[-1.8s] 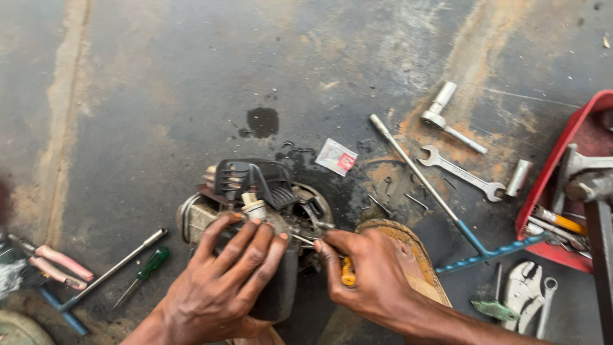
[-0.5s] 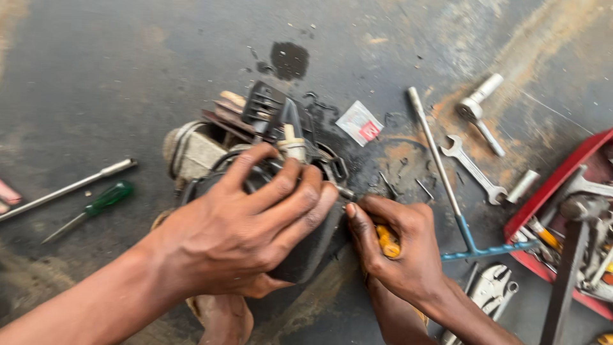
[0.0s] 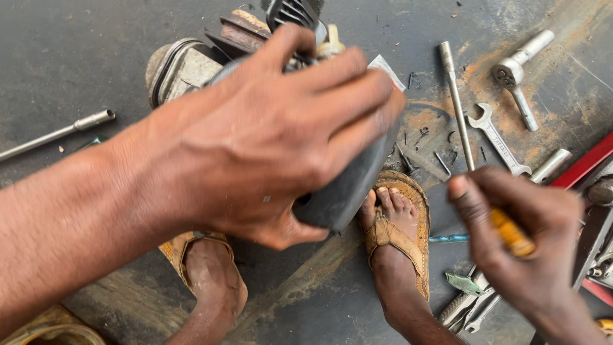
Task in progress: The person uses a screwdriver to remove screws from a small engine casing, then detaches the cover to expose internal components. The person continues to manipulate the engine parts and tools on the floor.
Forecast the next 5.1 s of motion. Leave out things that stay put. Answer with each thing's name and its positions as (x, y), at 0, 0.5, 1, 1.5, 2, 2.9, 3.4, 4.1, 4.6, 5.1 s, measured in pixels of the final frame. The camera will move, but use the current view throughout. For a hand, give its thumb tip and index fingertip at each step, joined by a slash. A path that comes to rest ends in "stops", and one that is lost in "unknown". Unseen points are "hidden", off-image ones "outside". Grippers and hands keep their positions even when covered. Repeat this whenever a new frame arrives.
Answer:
small engine with black cover: (278, 110) (285, 123) (274, 111) (272, 114) (270, 121) (260, 135) (256, 134) (265, 128) (248, 131) (243, 113)
yellow-handled screwdriver: (506, 228) (433, 222) (424, 195) (430, 189) (408, 209) (389, 243) (380, 259) (381, 251) hidden hidden
left hand: (316, 226)/(384, 91) (342, 169)/(417, 4) (323, 133)/outside (326, 139)/outside (328, 161)/outside (301, 257)/(353, 144) (312, 254)/(363, 136) (332, 248)/(381, 128) (282, 191)/(340, 138) (209, 117)/(201, 78)
right hand: (448, 184)/(448, 194) (396, 187)/(397, 187) (379, 162)/(383, 152) (384, 158)/(388, 151) (389, 184)/(383, 154) (362, 224)/(359, 207) (367, 220)/(363, 201) (364, 206)/(371, 212) (334, 224)/(347, 218) (341, 183)/(347, 176)

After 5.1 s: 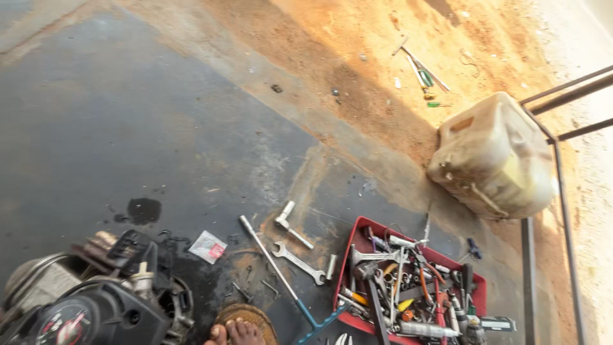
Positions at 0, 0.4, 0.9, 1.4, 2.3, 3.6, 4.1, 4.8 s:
small engine with black cover: (96, 299) (95, 310) (84, 320) (123, 321) (113, 332) (110, 331) (108, 331) (103, 333)
left hand: (57, 314)/(54, 281) (110, 332)/(80, 290) outside/(104, 287) outside/(166, 325) outside/(154, 329) outside/(156, 330) outside/(155, 330) outside/(144, 318)
right hand: (195, 330)/(200, 322) outside outside outside outside outside outside outside

